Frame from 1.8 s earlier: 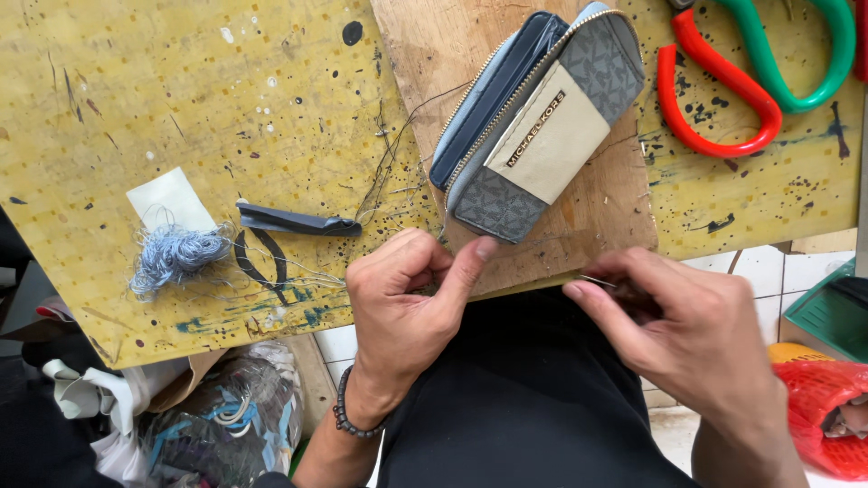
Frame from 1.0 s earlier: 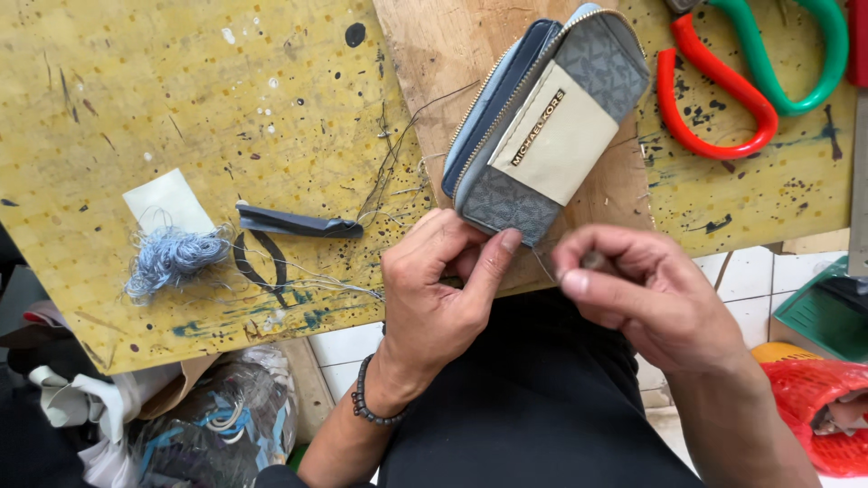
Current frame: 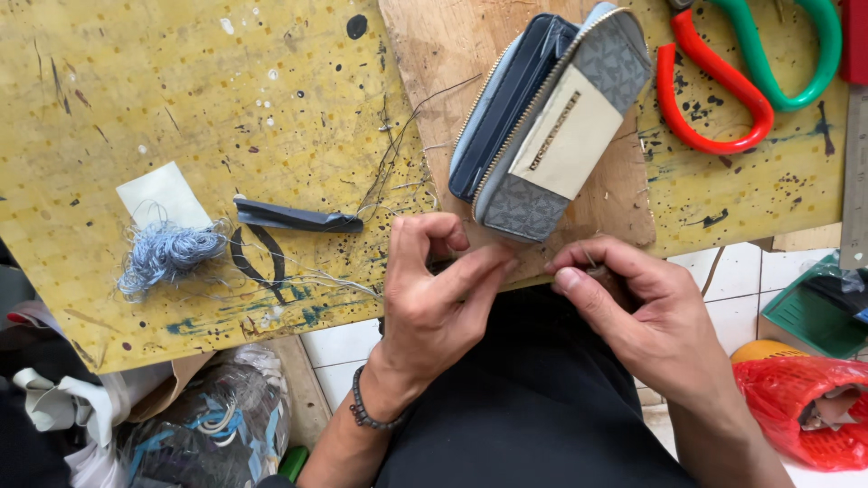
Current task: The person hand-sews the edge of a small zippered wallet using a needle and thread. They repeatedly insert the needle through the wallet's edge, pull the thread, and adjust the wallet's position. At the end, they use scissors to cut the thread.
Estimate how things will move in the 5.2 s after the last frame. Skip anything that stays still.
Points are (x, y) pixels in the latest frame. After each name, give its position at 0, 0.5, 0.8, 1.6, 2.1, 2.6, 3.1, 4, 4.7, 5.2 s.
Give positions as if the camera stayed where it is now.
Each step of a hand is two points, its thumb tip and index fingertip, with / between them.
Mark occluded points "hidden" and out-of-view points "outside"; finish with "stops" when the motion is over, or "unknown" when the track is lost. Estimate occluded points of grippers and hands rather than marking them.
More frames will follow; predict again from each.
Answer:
blue and cream zippered wallet: (549, 122) (558, 119) (558, 119) (528, 128) (533, 121) (534, 124) (525, 189) (532, 174) (557, 176) (661, 172)
wooden-handled sewing awl: (601, 275) (667, 288) (626, 264) (609, 261) (600, 260) (599, 256) (672, 224) (590, 326) (655, 330) hidden
pale sewing thread strand: (537, 252) hidden hidden hidden hidden hidden hidden (476, 287) (557, 292) (587, 263)
left hand: (505, 251)/(506, 251) (490, 261)/(474, 241) (461, 285)/(481, 296) (507, 246)/(505, 244) (477, 236)/(456, 270) (507, 246)/(495, 268) (499, 290)/(465, 294) (502, 285)/(474, 292) (565, 289)/(564, 281) (577, 330)/(592, 280)
right hand: (559, 277)/(553, 277) (652, 300)/(611, 255) (611, 277)/(569, 240) (569, 250)/(566, 232) (545, 248)/(552, 240) (542, 248)/(542, 240) (616, 219)/(629, 161) (546, 313)/(529, 284) (608, 293)/(598, 285) (678, 288)/(674, 274)

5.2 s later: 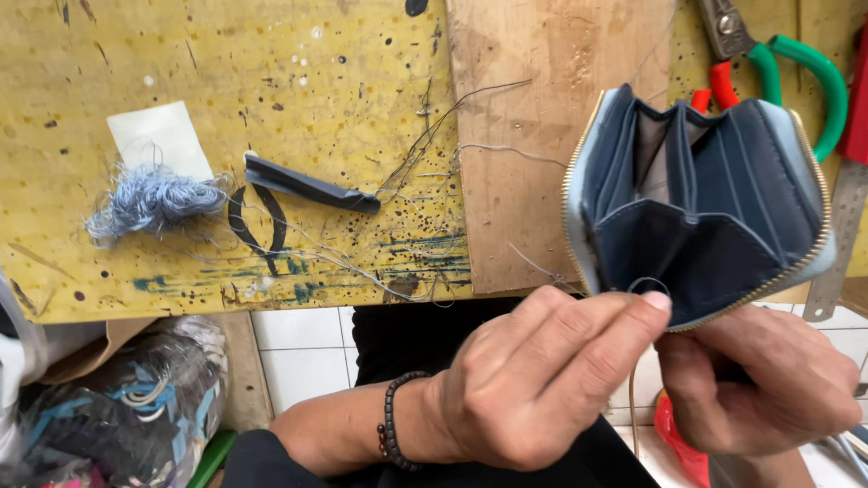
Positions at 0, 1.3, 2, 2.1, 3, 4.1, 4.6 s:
blue and cream zippered wallet: (694, 210) (657, 214) (651, 214) (652, 218) (581, 205) (568, 146) (574, 144)
pale sewing thread strand: (648, 282) (663, 311) hidden hidden hidden (549, 257) (538, 258)
left hand: (629, 344)/(651, 298) (636, 363)/(678, 332) (593, 343)/(652, 292) (585, 346)/(615, 302) (532, 329)/(548, 309) (501, 233)/(491, 245) (528, 243)/(517, 260)
right hand: (682, 320)/(681, 306) (684, 343)/(677, 332) (668, 329)/(671, 316) (668, 326)/(667, 319) (588, 310)/(589, 305) (555, 284)/(561, 286) (547, 257)/(553, 260)

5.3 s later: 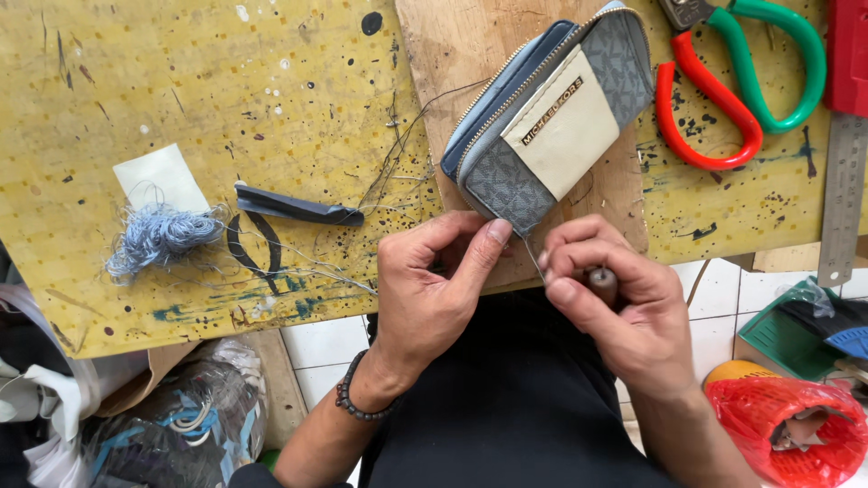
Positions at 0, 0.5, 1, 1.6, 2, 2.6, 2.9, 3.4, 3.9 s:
blue and cream zippered wallet: (548, 119) (544, 116) (548, 119) (548, 119) (552, 126) (559, 130) (547, 156) (512, 151) (513, 152)
wooden-handled sewing awl: (602, 282) (583, 283) (626, 282) (612, 274) (603, 269) (621, 271) (659, 263) (608, 322) (603, 323)
pale sewing thread strand: (533, 260) hidden hidden hidden hidden hidden (587, 319) hidden hidden
left hand: (506, 227)/(504, 245) (491, 215)/(490, 242) (507, 244)/(492, 236) (410, 219)/(437, 233) (535, 235)/(530, 229) (541, 255)/(534, 258) (559, 287)/(542, 279) (498, 278)/(458, 273) (503, 284)/(472, 278)
right hand: (552, 283)/(554, 289) (547, 272)/(553, 263) (594, 292)/(574, 257) (606, 241)/(620, 229) (561, 248)/(574, 255) (562, 262)/(567, 266) (582, 278)/(579, 289) (550, 313)/(550, 275) (547, 289)/(534, 271)

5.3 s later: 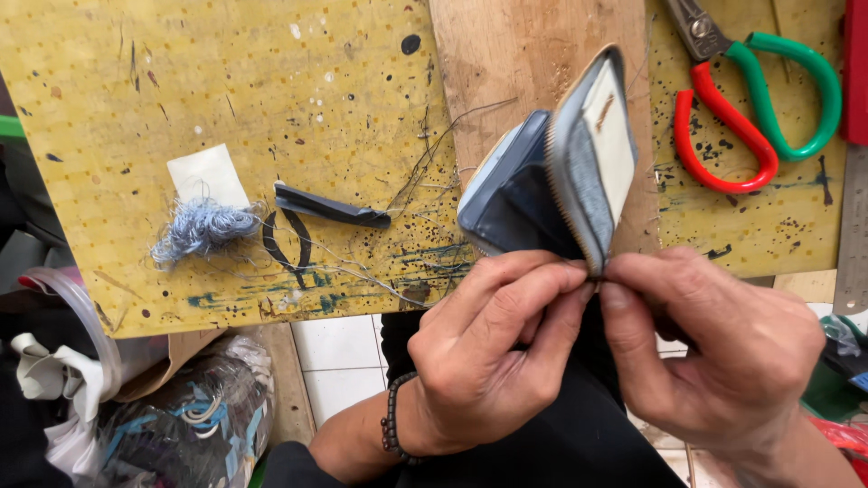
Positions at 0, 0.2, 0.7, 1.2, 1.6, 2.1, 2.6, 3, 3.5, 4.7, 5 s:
blue and cream zippered wallet: (556, 169) (555, 168) (563, 176) (556, 162) (555, 164) (555, 152) (553, 153) (556, 152) (566, 147) stops
wooden-handled sewing awl: (662, 320) (679, 317) (676, 307) hidden hidden hidden hidden (607, 300) (635, 313) (660, 281) (675, 282)
pale sewing thread strand: hidden hidden hidden hidden hidden (570, 261) (575, 269) (557, 261) hidden hidden (592, 260)
left hand: (581, 286)/(571, 273) (589, 283)/(587, 270) (549, 277)/(562, 243) (523, 276)/(535, 269) (527, 274)/(531, 276) (525, 254)/(516, 255) (524, 254)/(515, 262) (527, 254)/(516, 268) (544, 251)/(536, 269) (468, 247)/(490, 263) (573, 258)/(566, 260)
right hand: (621, 277)/(614, 272) (629, 276)/(627, 275) (628, 274)/(628, 280) (582, 272)/(576, 270) (570, 271)/(572, 273) (606, 259)/(606, 266) (605, 292)/(649, 276) (551, 271)/(578, 247) (602, 316)/(568, 264) (612, 266)/(607, 258) (618, 266)/(617, 261)

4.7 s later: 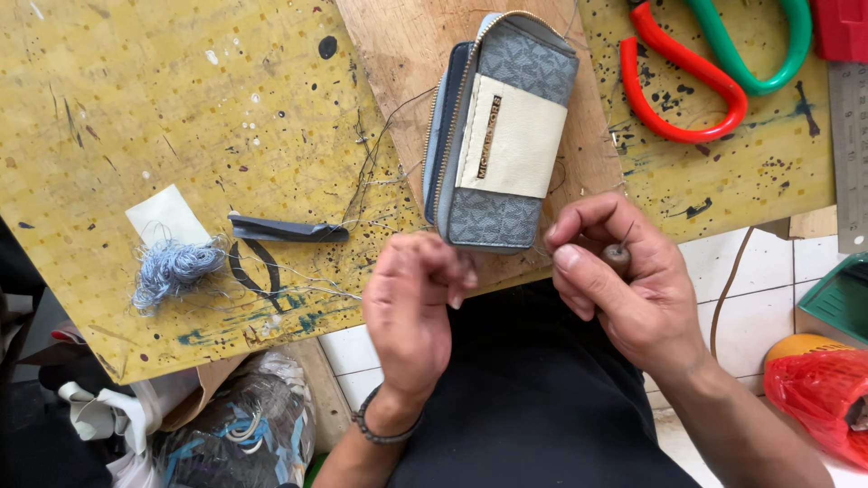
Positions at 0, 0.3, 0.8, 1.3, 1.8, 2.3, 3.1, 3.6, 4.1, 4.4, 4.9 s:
blue and cream zippered wallet: (499, 133) (498, 130) (485, 104) (486, 107) (495, 109) stops
wooden-handled sewing awl: (616, 258) (627, 258) (600, 285) (571, 314) (623, 286) (608, 245) hidden hidden hidden hidden (618, 259)
pale sewing thread strand: hidden (539, 246) (541, 225) (539, 222) (537, 220) (535, 219) (535, 220) (528, 247) (537, 197) (540, 200) (533, 240)
left hand: (409, 254)/(437, 266) (514, 249)/(508, 253) (504, 228)/(489, 249) (494, 229)/(483, 243) (504, 230)/(488, 249) (504, 227)/(490, 252) (502, 225)/(489, 250) (504, 223)/(488, 247) (498, 224)/(482, 247) (498, 224)/(485, 249) (506, 224)/(494, 247)
right hand: (564, 248)/(560, 241) (567, 249)/(564, 244) (583, 253)/(566, 222) (528, 277)/(532, 235) (571, 268)/(561, 233) (543, 228)/(589, 230) (516, 238)/(550, 215) (540, 264)/(542, 260) (583, 239)/(555, 218) (529, 231)/(545, 210) (577, 280)/(561, 241)

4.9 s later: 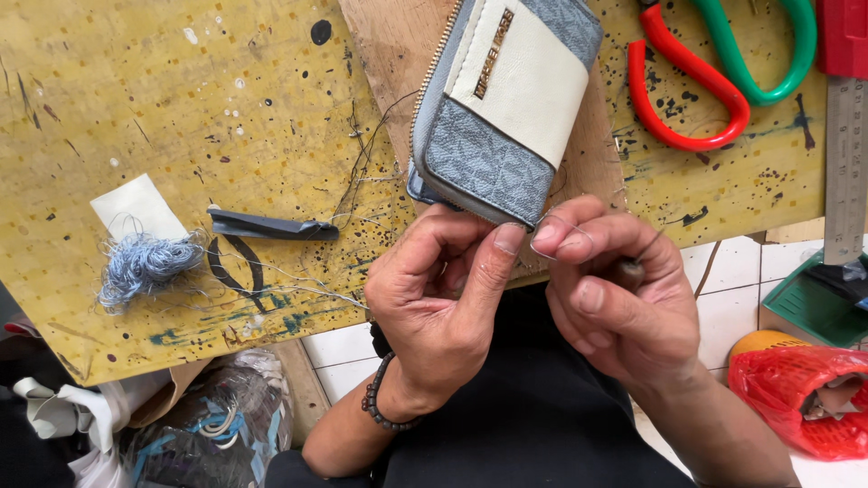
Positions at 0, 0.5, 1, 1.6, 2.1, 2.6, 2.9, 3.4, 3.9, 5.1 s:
blue and cream zippered wallet: (505, 103) (506, 103) (507, 103) (501, 101) (501, 98) (475, 95) (443, 86) (445, 77) (482, 76) (465, 59)
wooden-handled sewing awl: (627, 271) (626, 285) (626, 288) (627, 272) (628, 260) (642, 320) (649, 290) (658, 247) (656, 238) (562, 257)
pale sewing thread strand: (538, 248) (549, 241) (551, 211) (543, 212) (547, 206) (526, 266) (492, 223) (521, 218) (512, 226) hidden
left hand: (511, 231)/(497, 254) (513, 230)/(495, 260) (513, 230)/(497, 256) (508, 229)/(491, 258) (508, 229)/(490, 259) (483, 227)/(474, 243) (458, 211)/(452, 218) (456, 204)/(448, 222) (476, 228)/(455, 236) (456, 216)/(419, 206)
right hand: (583, 291)/(568, 251) (581, 307)/(578, 275) (573, 304)/(561, 238) (571, 222)/(570, 192) (563, 235)/(581, 191) (565, 318)/(554, 318) (524, 267)/(522, 256) (573, 230)/(566, 234) (562, 227)/(547, 228) (509, 242)/(483, 202)

